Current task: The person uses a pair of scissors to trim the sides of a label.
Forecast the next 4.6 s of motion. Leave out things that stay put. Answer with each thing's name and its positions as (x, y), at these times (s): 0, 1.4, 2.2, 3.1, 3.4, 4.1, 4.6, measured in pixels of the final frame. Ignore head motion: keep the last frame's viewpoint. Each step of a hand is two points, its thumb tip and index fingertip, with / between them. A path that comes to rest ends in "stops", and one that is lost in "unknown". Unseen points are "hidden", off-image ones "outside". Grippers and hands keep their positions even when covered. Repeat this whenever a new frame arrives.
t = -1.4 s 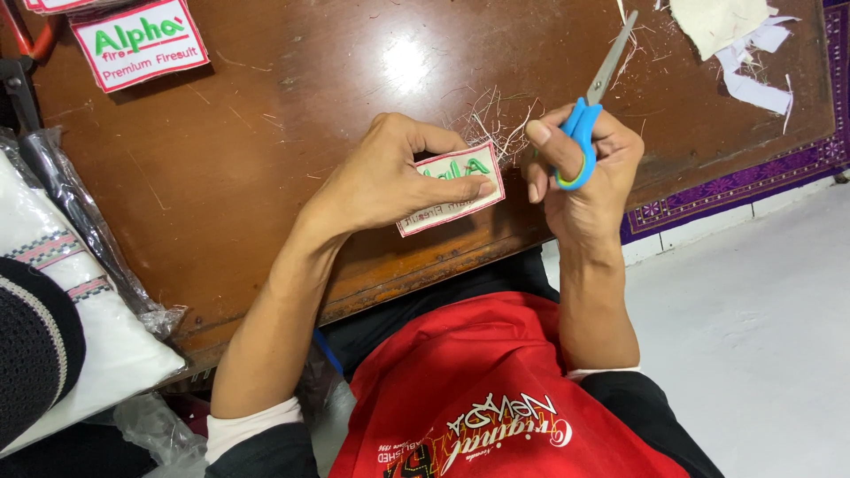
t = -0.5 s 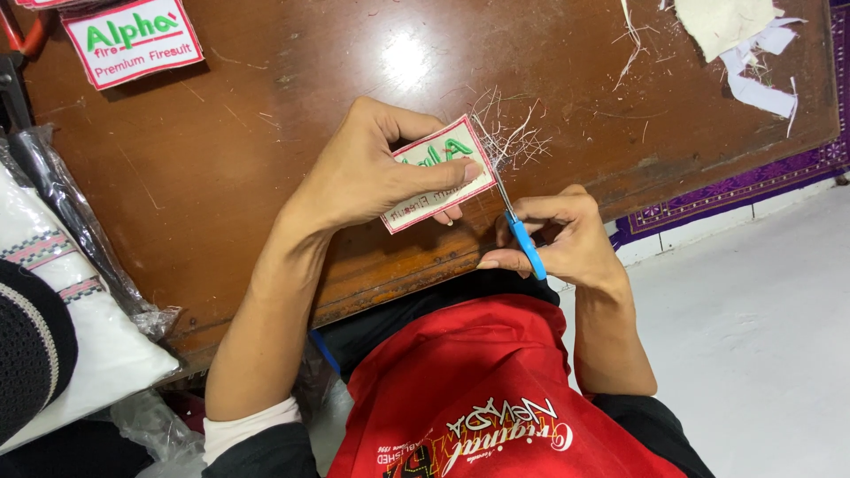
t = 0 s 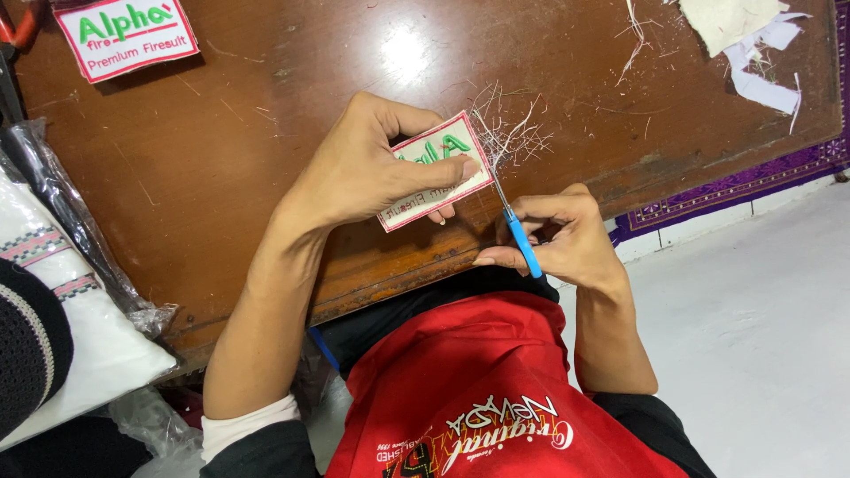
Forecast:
right hand: (476, 263)/(517, 252) (471, 256)/(525, 253) (474, 228)/(523, 232) (475, 273)/(514, 259) (472, 271)/(515, 260) (470, 270)/(519, 260) (466, 259)/(520, 255)

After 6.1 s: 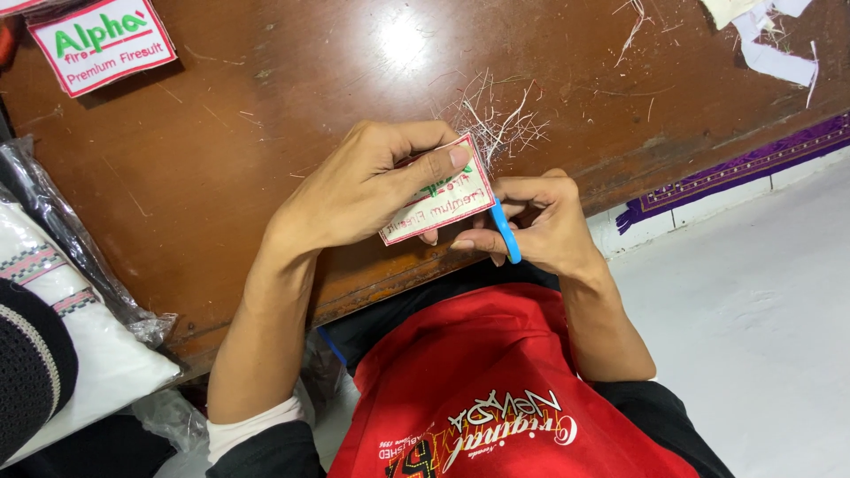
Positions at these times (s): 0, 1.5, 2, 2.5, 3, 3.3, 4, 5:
blue-handled scissors: (495, 206) (546, 159) (497, 180) (491, 134) (491, 130) (534, 66) (471, 86) (507, 78)
embroidered Alpha label with red border: (432, 190) (434, 161) (443, 133) (437, 105) (444, 97) (453, 123) (435, 142) (443, 127)
left hand: (468, 153)/(462, 188) (459, 135)/(473, 146) (450, 121)/(458, 81) (445, 84)/(448, 38) (440, 76)/(431, 3) (454, 98)/(451, 26) (433, 97)/(433, 98) (428, 100)/(431, 95)
right hand: (455, 245)/(466, 224) (492, 189)/(514, 199) (485, 240)/(474, 230) (506, 171)/(459, 199) (456, 164)/(451, 170) (480, 99)/(489, 81) (442, 119)/(447, 111) (458, 105)/(472, 102)

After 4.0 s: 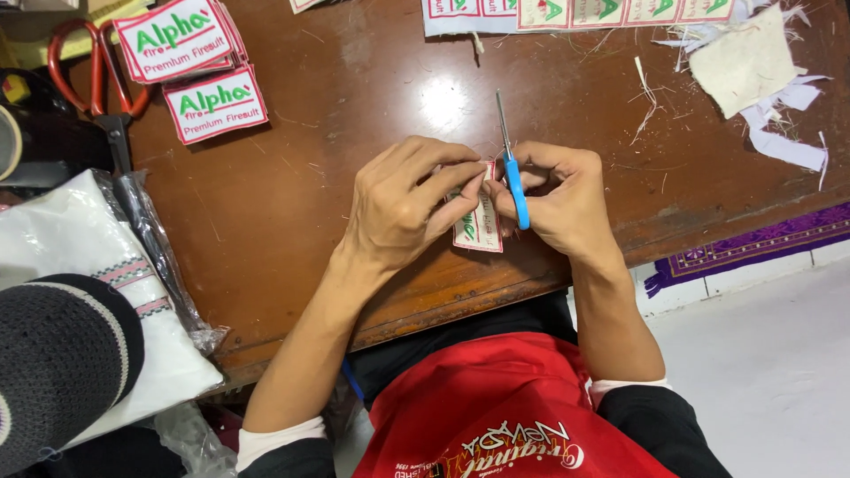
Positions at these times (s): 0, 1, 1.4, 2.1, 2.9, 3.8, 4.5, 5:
blue-handled scissors: (510, 162) (541, 158) (527, 227) (506, 221) (539, 227) (642, 168) (543, 226) (515, 227)
embroidered Alpha label with red border: (477, 207) (484, 194) (488, 186) (495, 191) (495, 188) (571, 169) (506, 170) (505, 179)
left hand: (479, 173)/(479, 174) (473, 173)/(476, 168) (472, 166)/(480, 161) (479, 171)/(488, 167) (477, 170)/(487, 166) (497, 208)/(507, 168) (485, 162)/(488, 148) (486, 172)/(487, 158)
right hand: (483, 187)/(488, 181) (498, 176)/(510, 174) (496, 273)/(508, 266) (485, 261)/(489, 259) (504, 268)/(511, 256) (584, 174)/(596, 179) (506, 271)/(515, 254) (496, 275)/(496, 263)

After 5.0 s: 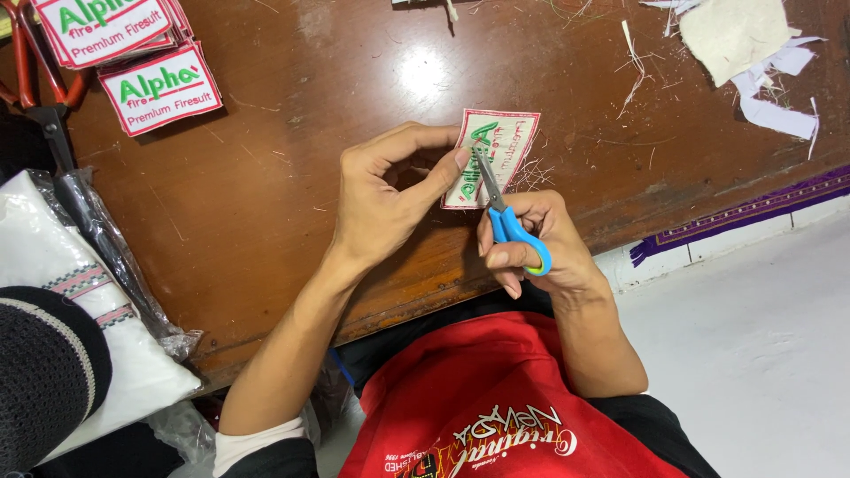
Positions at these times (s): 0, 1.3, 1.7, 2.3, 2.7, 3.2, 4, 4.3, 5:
blue-handled scissors: (501, 210) (552, 164) (583, 159) (562, 170) (557, 175) (560, 171) (564, 171) (613, 155) (567, 172)
embroidered Alpha label with red border: (489, 159) (496, 189) (518, 184) (507, 197) (499, 204) (505, 196) (507, 189) (545, 168) (508, 206)
left hand: (467, 151)/(469, 136) (481, 176)/(493, 162) (466, 142)/(452, 149) (496, 181)/(503, 160) (496, 187)/(496, 158) (497, 181)/(498, 161) (490, 176)/(483, 166) (486, 176)/(462, 196) (500, 205)/(506, 163)
right hand: (481, 262)/(482, 249) (506, 183)/(517, 181) (536, 176)/(550, 178) (519, 194)/(529, 187) (511, 198)/(519, 183) (511, 193)/(525, 206) (514, 185)/(540, 210) (556, 163)/(569, 187) (519, 199)/(537, 215)

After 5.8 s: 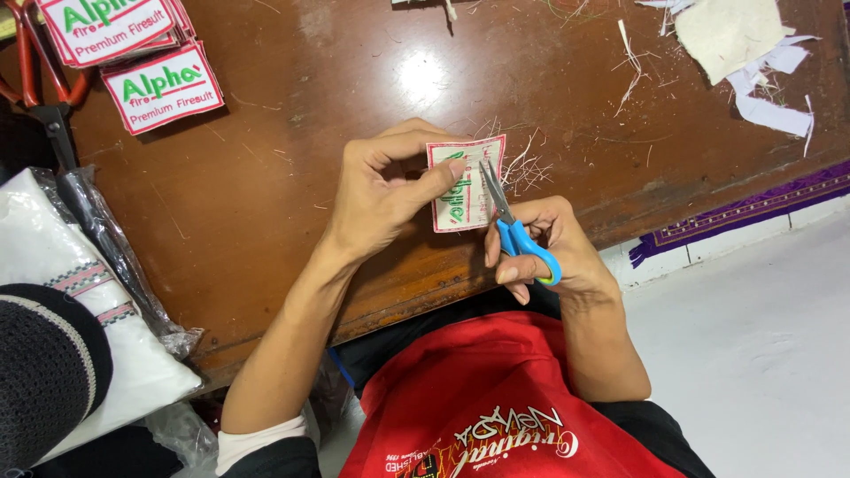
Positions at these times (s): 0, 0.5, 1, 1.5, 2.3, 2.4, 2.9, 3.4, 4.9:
blue-handled scissors: (509, 222) (516, 217) (513, 216) (513, 217) (510, 206) (508, 205) (502, 208) (520, 219) (553, 163)
embroidered Alpha label with red border: (466, 183) (468, 176) (467, 174) (469, 173) (483, 166) (482, 166) (474, 173) (456, 187) (499, 175)
left hand: (462, 167)/(469, 147) (468, 166)/(473, 156) (469, 162)/(475, 154) (467, 162)/(475, 156) (466, 164)/(478, 154) (467, 163)/(478, 153) (461, 160)/(470, 157) (450, 163)/(451, 160) (481, 170)/(480, 162)
right hand: (494, 276)/(492, 262) (525, 264)/(492, 267) (522, 260)/(488, 266) (515, 265)/(491, 265) (508, 254)/(479, 248) (507, 256)/(475, 248) (493, 264)/(481, 244) (496, 286)/(499, 257) (508, 175)/(525, 181)

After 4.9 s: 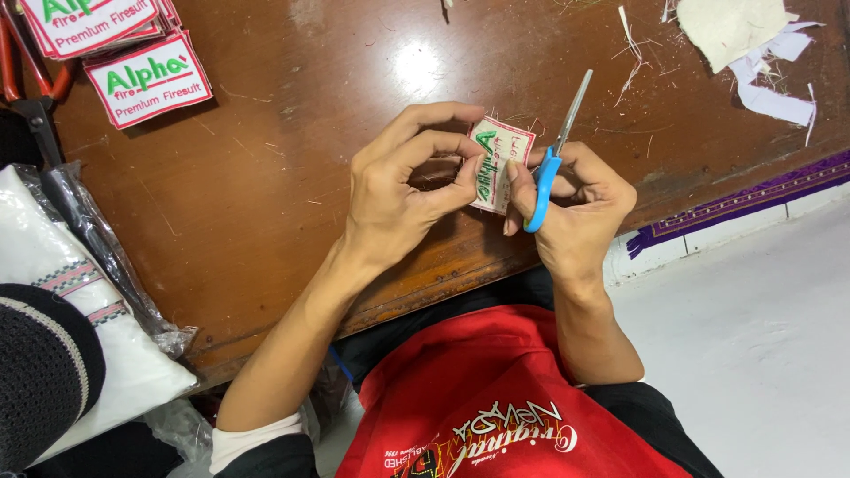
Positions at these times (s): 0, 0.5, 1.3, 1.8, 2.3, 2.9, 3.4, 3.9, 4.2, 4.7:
blue-handled scissors: (554, 154) (542, 159) (540, 158) (548, 154) (565, 159) (507, 208) (506, 206) (600, 141) (628, 138) (548, 176)
embroidered Alpha label with red border: (498, 166) (490, 148) (489, 156) (494, 163) (484, 159) (487, 151) (484, 148) (533, 134) (559, 127) (474, 164)
left hand: (480, 161)/(478, 153) (491, 167)/(485, 136) (482, 165)/(487, 148) (482, 161)/(478, 150) (475, 164)/(474, 148) (474, 156)/(475, 141) (472, 154)/(471, 140) (485, 164)/(487, 153) (479, 192)/(486, 154) (477, 153)/(471, 111)
right hand: (507, 166)/(525, 172) (498, 167)/(511, 167) (497, 172)/(506, 169) (503, 164)/(516, 169) (502, 176)/(521, 164) (481, 258)/(488, 245) (476, 254)/(490, 247) (544, 149)/(559, 146) (569, 143)/(585, 144) (498, 213)/(512, 200)

